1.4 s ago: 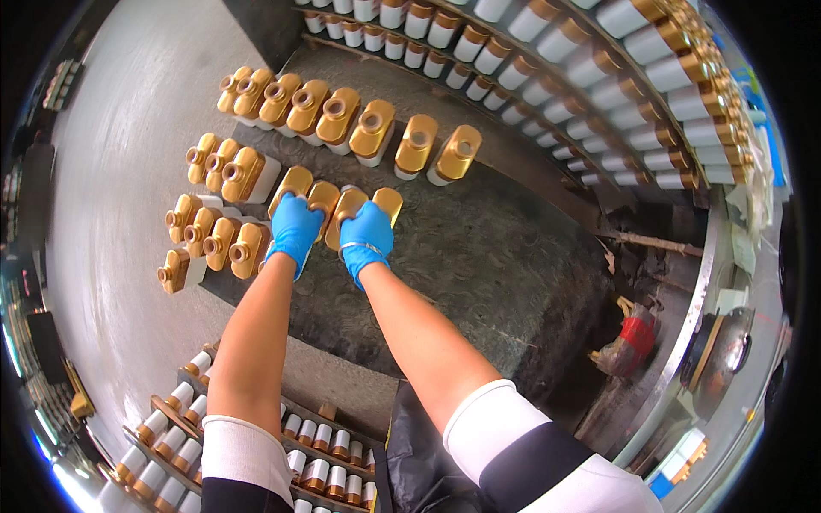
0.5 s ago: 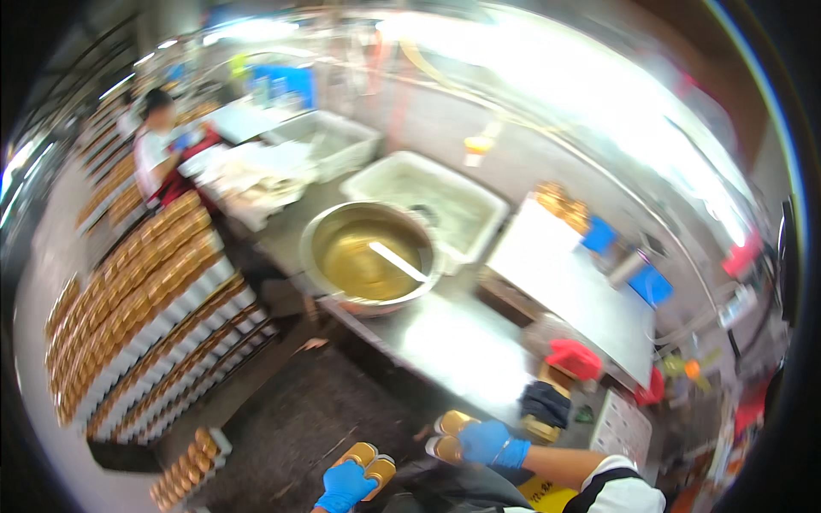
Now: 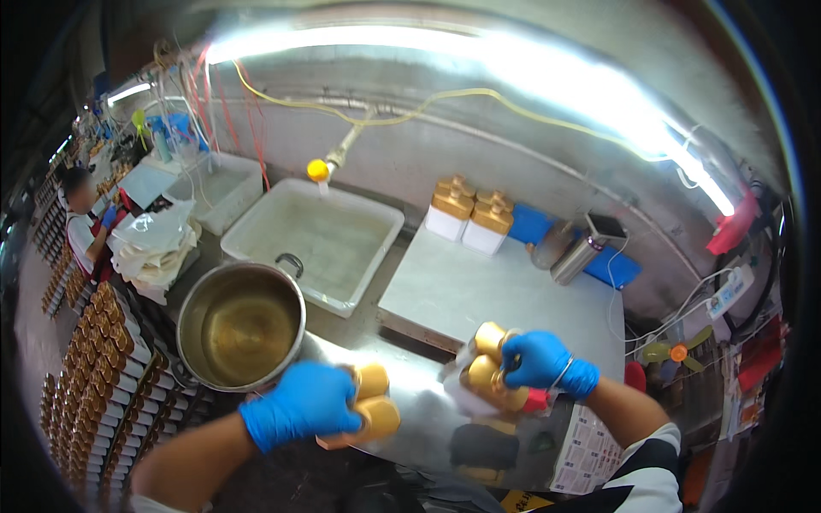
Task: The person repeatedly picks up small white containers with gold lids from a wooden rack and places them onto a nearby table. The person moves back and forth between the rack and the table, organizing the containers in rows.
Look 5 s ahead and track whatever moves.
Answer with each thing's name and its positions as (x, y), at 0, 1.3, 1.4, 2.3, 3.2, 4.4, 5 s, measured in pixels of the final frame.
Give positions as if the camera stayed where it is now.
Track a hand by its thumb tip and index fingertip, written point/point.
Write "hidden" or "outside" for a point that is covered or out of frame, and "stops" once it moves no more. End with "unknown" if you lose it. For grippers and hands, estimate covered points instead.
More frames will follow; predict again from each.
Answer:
pair of white and gold bottles: (359, 404) (441, 227) stops
pair of white and gold bottles: (485, 372) (488, 244) stops
left hand: (361, 421)/(339, 408) (442, 279)/(433, 280) (410, 359)/(407, 356) outside outside outside outside
right hand: (506, 379)/(510, 366) (476, 271)/(475, 264) (449, 329)/(444, 323) outside outside outside outside

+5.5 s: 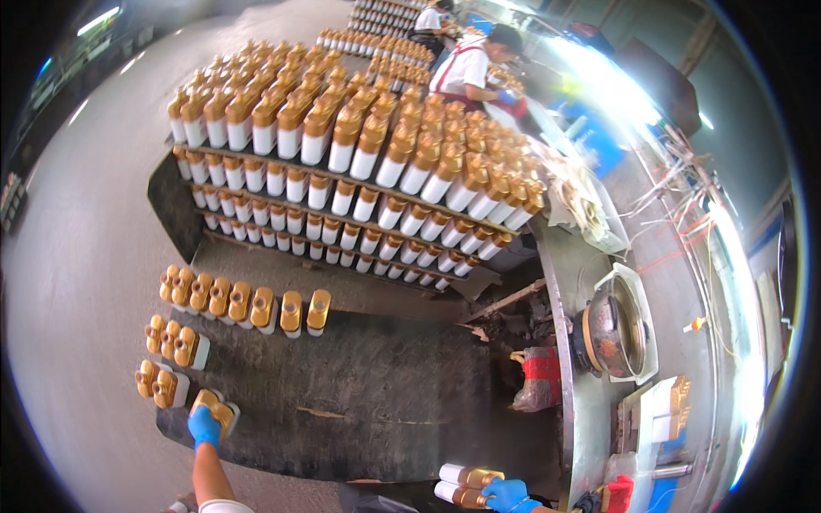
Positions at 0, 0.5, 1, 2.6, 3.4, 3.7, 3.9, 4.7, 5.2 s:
pair of white and gold bottles: (468, 486) (549, 491) (647, 468) hidden hidden hidden hidden hidden (653, 432)
pair of white and gold bottles: (214, 412) (414, 476) (646, 438) hidden hidden hidden hidden hidden (653, 402)
pair of white and gold bottles: (253, 305) (253, 305) (253, 305) (253, 305) (250, 302) (254, 302) (254, 302) (297, 431) (399, 496)
pair of white and gold bottles: (304, 313) (304, 313) (304, 313) (304, 313) (303, 309) (306, 309) (306, 311) (420, 430) (568, 478)
left hand: (213, 417)/(209, 416) (415, 485)/(410, 473) (645, 442)/(645, 438) outside (252, 302)/(238, 298) (260, 298)/(244, 296) (263, 300)/(250, 299) (302, 433)/(288, 431) (431, 511)/(408, 499)
right hand: (486, 493)/(487, 497) (560, 504)/(563, 498) (652, 473)/(652, 472) (596, 428)/(597, 416) (307, 316)/(311, 292) (294, 305)/(311, 300) (292, 305)/(306, 308) (419, 436)/(434, 433) (582, 489)/(588, 483)

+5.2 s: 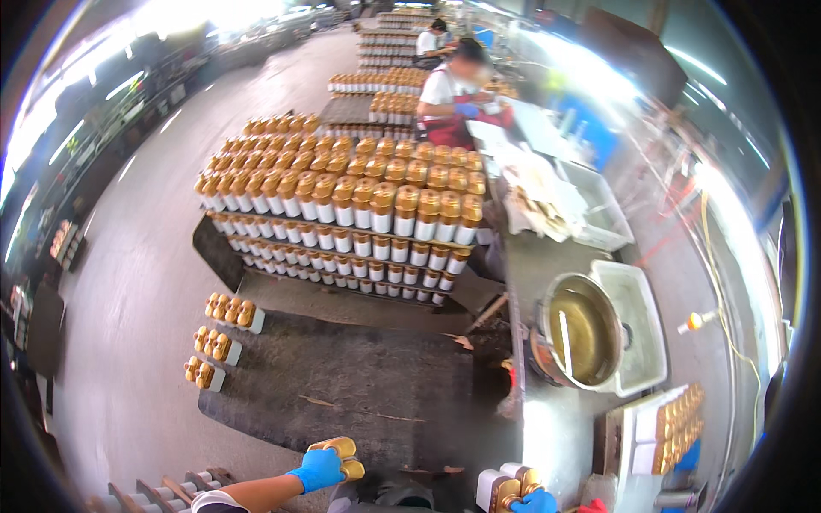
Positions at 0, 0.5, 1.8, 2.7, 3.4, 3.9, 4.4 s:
pair of white and gold bottles: (336, 459) (636, 452) (662, 433) (604, 406) hidden hidden hidden
pair of white and gold bottles: (507, 489) (646, 492) (663, 469) (606, 431) hidden hidden hidden
left hand: (348, 473)/(337, 461) (570, 473)/(564, 458) (640, 424)/(642, 419) (608, 392)/(605, 389) (433, 457)/(429, 453) (281, 455)/(281, 454) (204, 378)/(200, 374)
right hand: (510, 503)/(525, 499) outside (643, 480)/(647, 479) (599, 433)/(608, 431) (608, 422)/(611, 420) (416, 452)/(420, 449) (249, 349)/(240, 345)

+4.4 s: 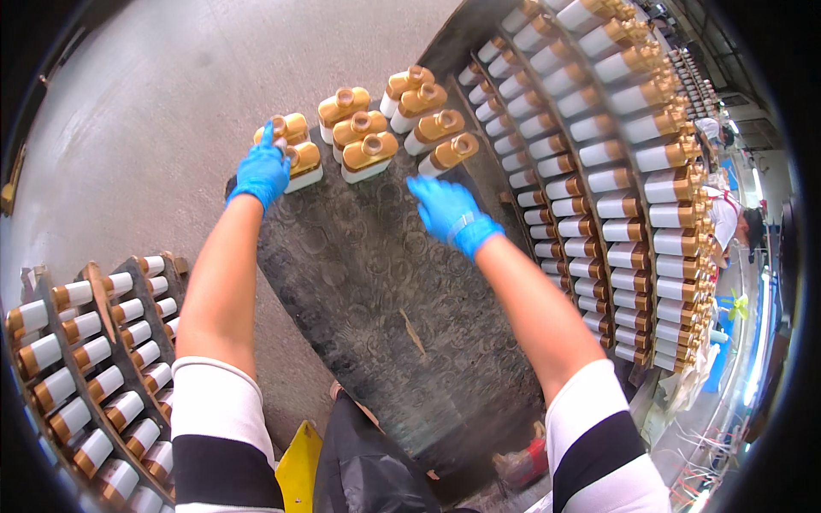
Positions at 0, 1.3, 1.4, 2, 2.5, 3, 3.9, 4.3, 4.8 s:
pair of white and gold bottles: (290, 149) (318, 243) (336, 297) outside outside outside hidden hidden hidden
pair of white and gold bottles: (364, 144) (435, 401) (459, 448) outside outside outside hidden hidden hidden
left hand: (284, 159)/(280, 145) (318, 252)/(307, 240) (333, 306)/(323, 291) outside outside outside (296, 467)/(289, 449) (228, 473)/(223, 458) (212, 235)/(213, 232)
right hand: (424, 206)/(412, 184) (438, 408)/(439, 406) (456, 454)/(458, 451) outside outside outside outside outside outside/(424, 504)

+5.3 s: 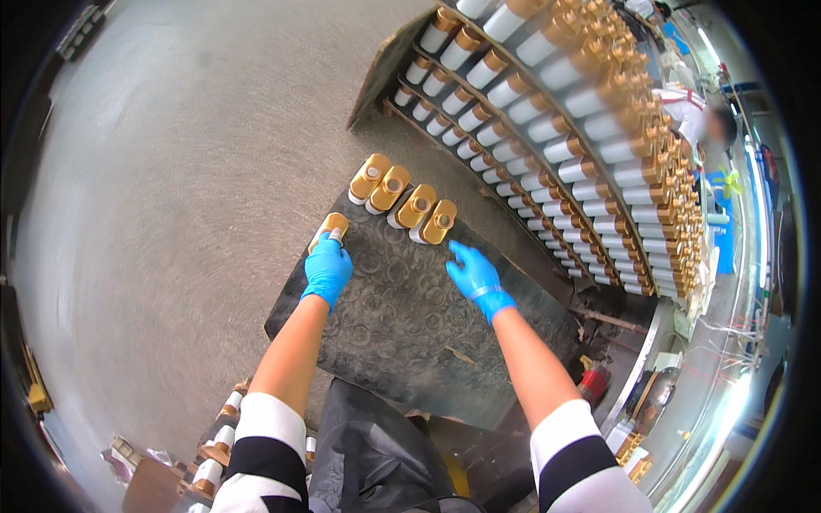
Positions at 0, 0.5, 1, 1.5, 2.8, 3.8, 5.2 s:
bunch of three white and gold bottles: (330, 233) (349, 232) (361, 215) (368, 213) (357, 293) (578, 487) outside
pair of white and gold bottles: (426, 215) (427, 213) (428, 214) (424, 215) (474, 485) outside (611, 498)
left hand: (342, 246)/(337, 233) (357, 217)/(341, 202) (390, 189)/(366, 186) (394, 188)/(366, 177) (365, 273)/(352, 262) (572, 489)/(580, 474) outside/(609, 512)
right hand: (448, 267)/(453, 246) (426, 204)/(441, 211) (420, 203)/(423, 215) (414, 199)/(418, 215) (472, 490)/(470, 493) outside (614, 498)/(614, 499)

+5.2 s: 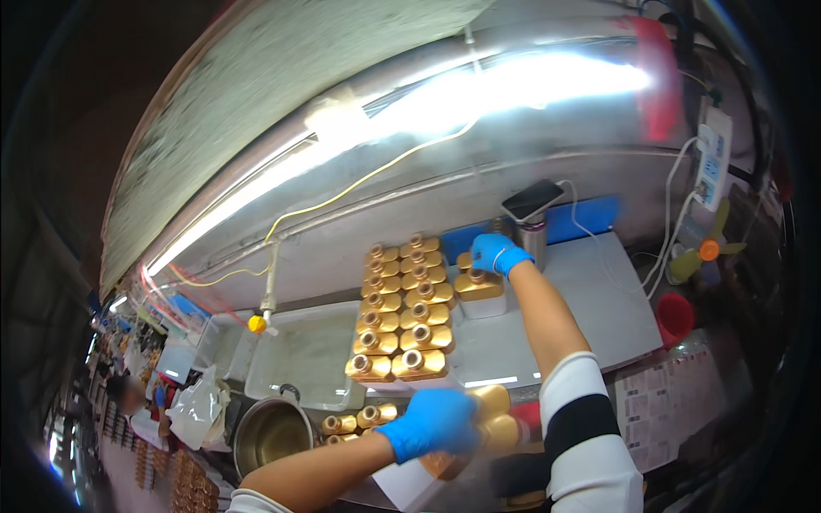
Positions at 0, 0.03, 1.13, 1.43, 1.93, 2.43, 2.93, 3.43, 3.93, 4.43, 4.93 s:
bunch of three white and gold bottles: (452, 442) (457, 436) (482, 333) (488, 334) (489, 338) (495, 332) hidden hidden hidden hidden hidden
left hand: (477, 436)/(465, 425) (482, 425)/(472, 414) (494, 309)/(475, 304) (477, 305)/(472, 303) (473, 321)/(467, 317) (507, 407)/(495, 400) outside outside unknown
right hand: (476, 268)/(480, 257) (476, 267)/(480, 258) (541, 462)/(541, 460) (477, 406)/(485, 390) (532, 503)/(532, 498) (534, 510)/(535, 504) outside/(492, 511) outside outside (434, 473)/(438, 468) (422, 509)/(427, 506)

